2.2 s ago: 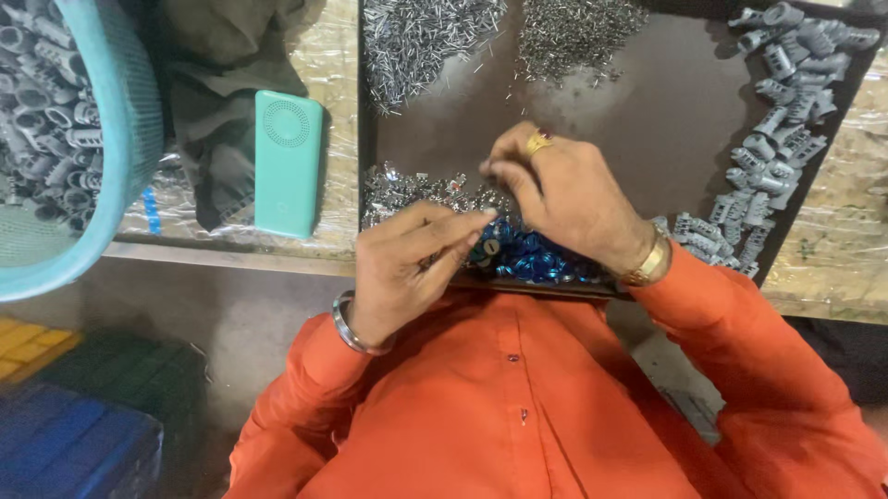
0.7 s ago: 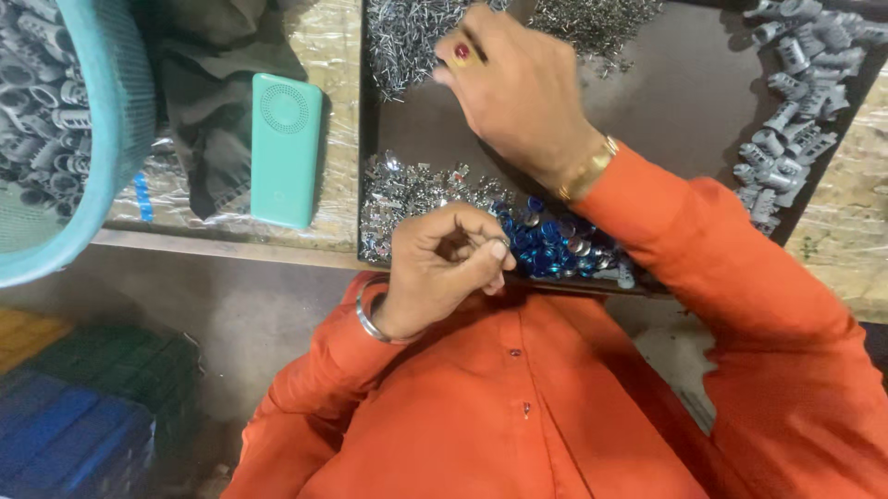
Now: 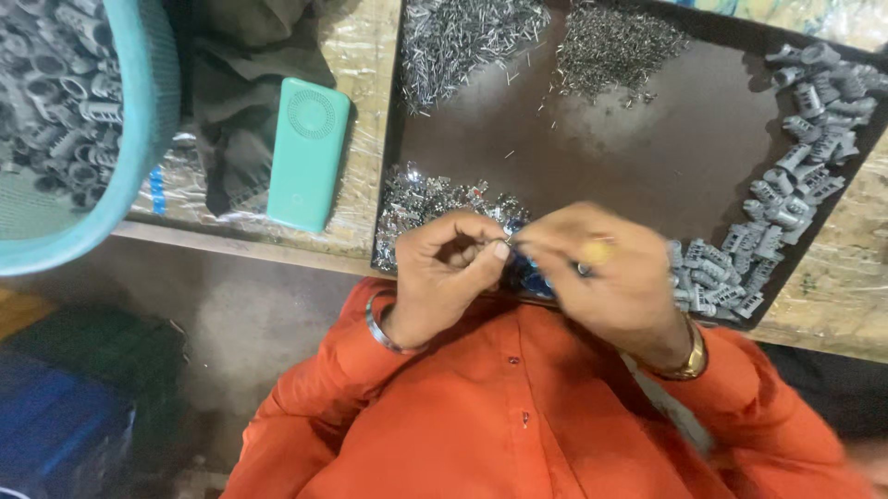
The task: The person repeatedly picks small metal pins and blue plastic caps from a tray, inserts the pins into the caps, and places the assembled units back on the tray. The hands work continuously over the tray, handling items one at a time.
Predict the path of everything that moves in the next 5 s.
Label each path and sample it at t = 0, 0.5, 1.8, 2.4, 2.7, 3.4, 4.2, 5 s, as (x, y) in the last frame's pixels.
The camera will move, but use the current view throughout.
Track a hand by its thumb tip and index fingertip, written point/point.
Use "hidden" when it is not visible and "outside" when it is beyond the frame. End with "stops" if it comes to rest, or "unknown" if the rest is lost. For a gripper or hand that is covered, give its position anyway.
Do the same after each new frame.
grey lock cylinder: hidden hidden hidden (804, 164) (646, 254) (573, 306) (496, 232) hidden
small metal shutter piece: (506, 244) (526, 254) (540, 272) (579, 300) (578, 295) hidden hidden hidden
left hand: (503, 245)/(504, 241) (516, 253)/(519, 248) (528, 280)/(531, 275) (566, 304)/(562, 296) (576, 297)/(568, 292) (556, 310)/(545, 310) (493, 248)/(499, 228) (597, 344)/(615, 323)
right hand: (525, 242)/(525, 236) (554, 259)/(562, 254) (554, 282)/(561, 281) (778, 212)/(788, 190) (612, 276)/(628, 265) (587, 313)/(584, 300) (590, 239)/(578, 222) (743, 224)/(789, 240)

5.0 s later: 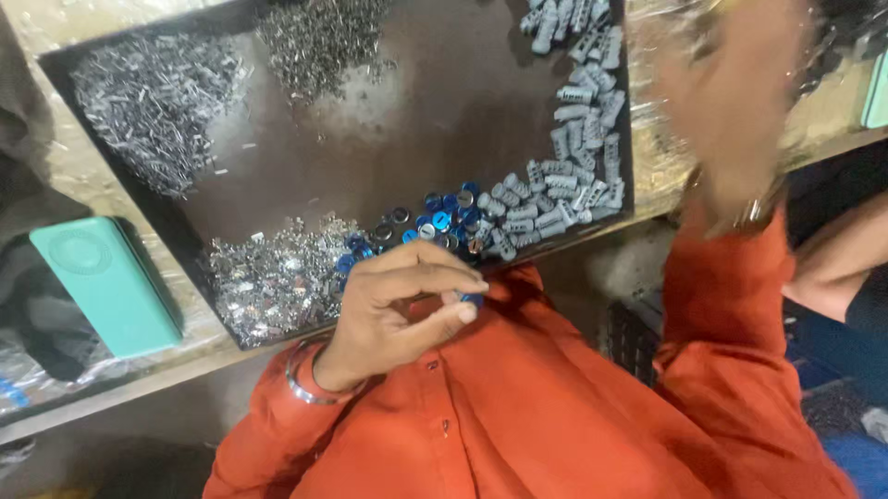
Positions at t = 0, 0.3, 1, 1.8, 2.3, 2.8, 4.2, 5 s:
blue cap: (472, 298) (404, 276) (398, 273) (412, 266) (436, 260) hidden hidden hidden
black-headed keys on ring: hidden hidden hidden (408, 222) (449, 204) hidden hidden hidden
left hand: (465, 310)/(468, 282) (414, 280)/(411, 259) (404, 278)/(396, 256) (422, 272)/(398, 254) (449, 269)/(425, 251) (463, 294)/(455, 279) (342, 262)/(356, 263) (356, 284)/(358, 283)
right hand: (531, 130)/(573, 123) (700, 72)/(723, 77) unknown

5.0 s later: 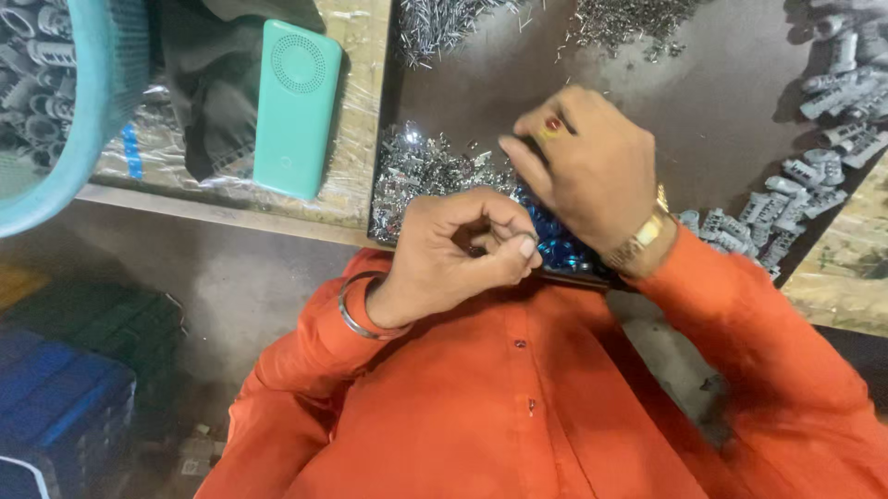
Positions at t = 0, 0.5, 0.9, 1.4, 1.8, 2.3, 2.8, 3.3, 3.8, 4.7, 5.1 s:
small metal shutter piece: (533, 240) (507, 233) (507, 228) (521, 236) (531, 240) (536, 242) (542, 256) (558, 279) (565, 255) hidden hidden
left hand: (518, 245)/(517, 245) (492, 238)/(491, 238) (496, 231)/(497, 226) (512, 237)/(514, 232) (521, 241)/(519, 234) (529, 245)/(521, 242) (536, 264)/(526, 258) (554, 284)/(551, 278) (560, 262)/(557, 256) (572, 272)/(558, 270) (571, 261)/(561, 252)
right hand: (516, 152)/(531, 136) (551, 150)/(530, 134) (527, 176)/(535, 165) (538, 240)/(540, 229) (553, 239)/(564, 234) (550, 252)/(564, 242) (558, 258)/(569, 249) (679, 153)/(721, 98) unknown

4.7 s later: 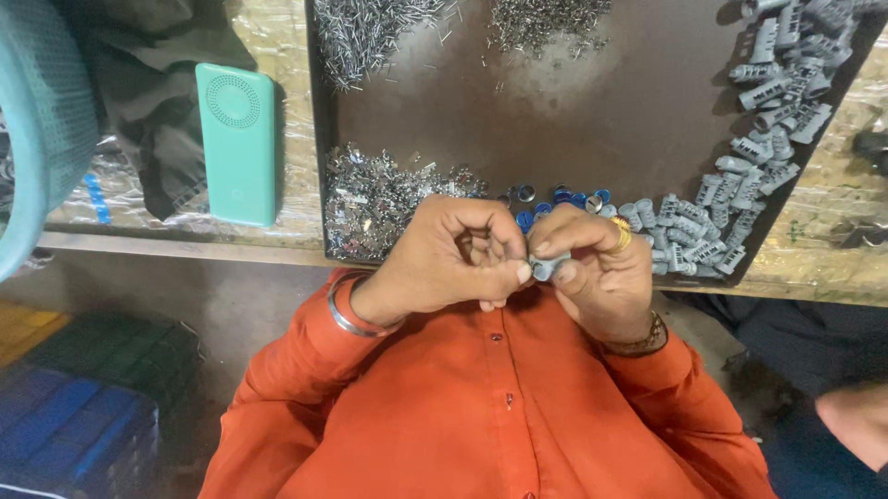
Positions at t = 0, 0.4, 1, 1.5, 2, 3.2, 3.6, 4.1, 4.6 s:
grey lock cylinder: (547, 266) (541, 267) (544, 256) (544, 259) (512, 245) hidden hidden hidden hidden
blue cap: hidden hidden hidden hidden hidden (560, 258) (539, 234) (520, 214) (527, 209)
black-headed key: hidden hidden hidden hidden hidden hidden (643, 244) (568, 209) (552, 209)
left hand: (523, 272)/(511, 271) (523, 260)/(512, 253) (517, 250)/(508, 252) (525, 257)/(506, 259) (513, 229)/(512, 201) (530, 281)/(549, 260) (537, 244)/(542, 216) (523, 221)/(525, 190) (529, 221)/(534, 191)
right hand: (561, 271)/(551, 253) (538, 274)/(539, 254) (548, 268)/(550, 236) (543, 262)/(552, 241) (514, 208)/(510, 210) (791, 194)/(842, 190) (699, 225)/(708, 217) (568, 219)/(598, 197) (569, 230)/(573, 218)

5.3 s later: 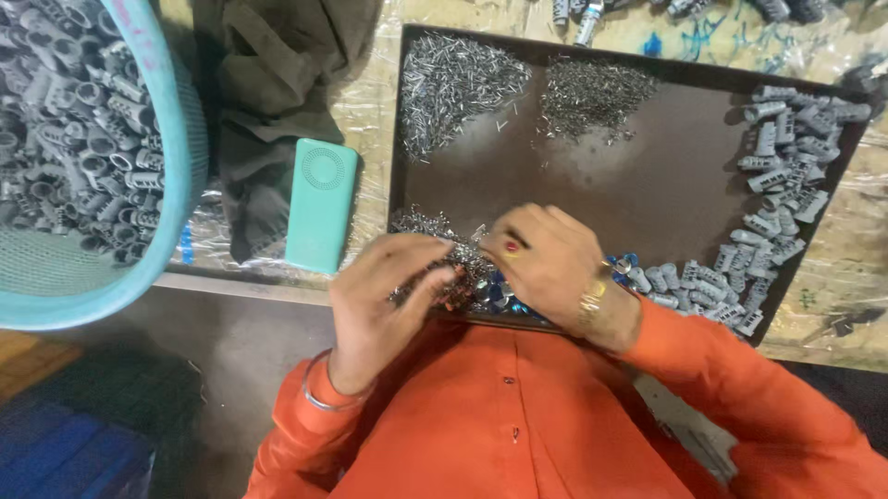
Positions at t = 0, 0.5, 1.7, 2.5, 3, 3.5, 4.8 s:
small metal shutter piece: hidden hidden (520, 292) (523, 274) (534, 292) (548, 306) hidden
left hand: (456, 266)/(448, 241) (504, 271)/(504, 259) (518, 293)/(524, 291) (518, 277)/(518, 276) (531, 295)/(521, 295) (540, 310)/(536, 307) (559, 325)/(544, 321)
right hand: (491, 250)/(486, 237) (551, 245)/(540, 236) (552, 275)/(534, 263) (557, 270)/(560, 268) (550, 299)/(563, 289) (763, 156)/(775, 136) (591, 326)/(585, 308)

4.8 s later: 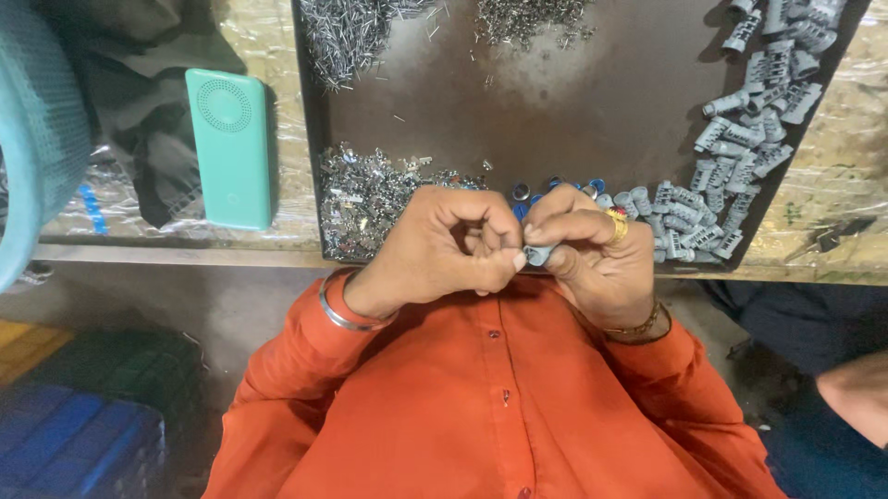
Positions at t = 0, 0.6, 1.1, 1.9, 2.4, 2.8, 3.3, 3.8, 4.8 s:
grey lock cylinder: (538, 255) (528, 224) (491, 208) hidden hidden hidden hidden hidden hidden
blue cap: hidden hidden (550, 211) (545, 255) (502, 216) hidden hidden hidden hidden
black-headed key: hidden hidden hidden hidden (554, 207) (592, 231) (746, 228) (826, 158) (826, 158)
left hand: (517, 263)/(501, 261) (520, 225)/(519, 206) (493, 219)/(501, 194) (535, 261)/(541, 236) (511, 224)/(506, 188) (526, 226)/(526, 193) (550, 245)/(532, 173) (394, 202)/(380, 170) (460, 211)/(461, 186)
right hand: (554, 262)/(547, 243) (516, 210)/(518, 208) (568, 224)/(563, 202) outside (569, 221)/(592, 202) (550, 218)/(571, 207) (740, 201)/(749, 180) (434, 190)/(436, 174) (546, 96)/(545, 83)

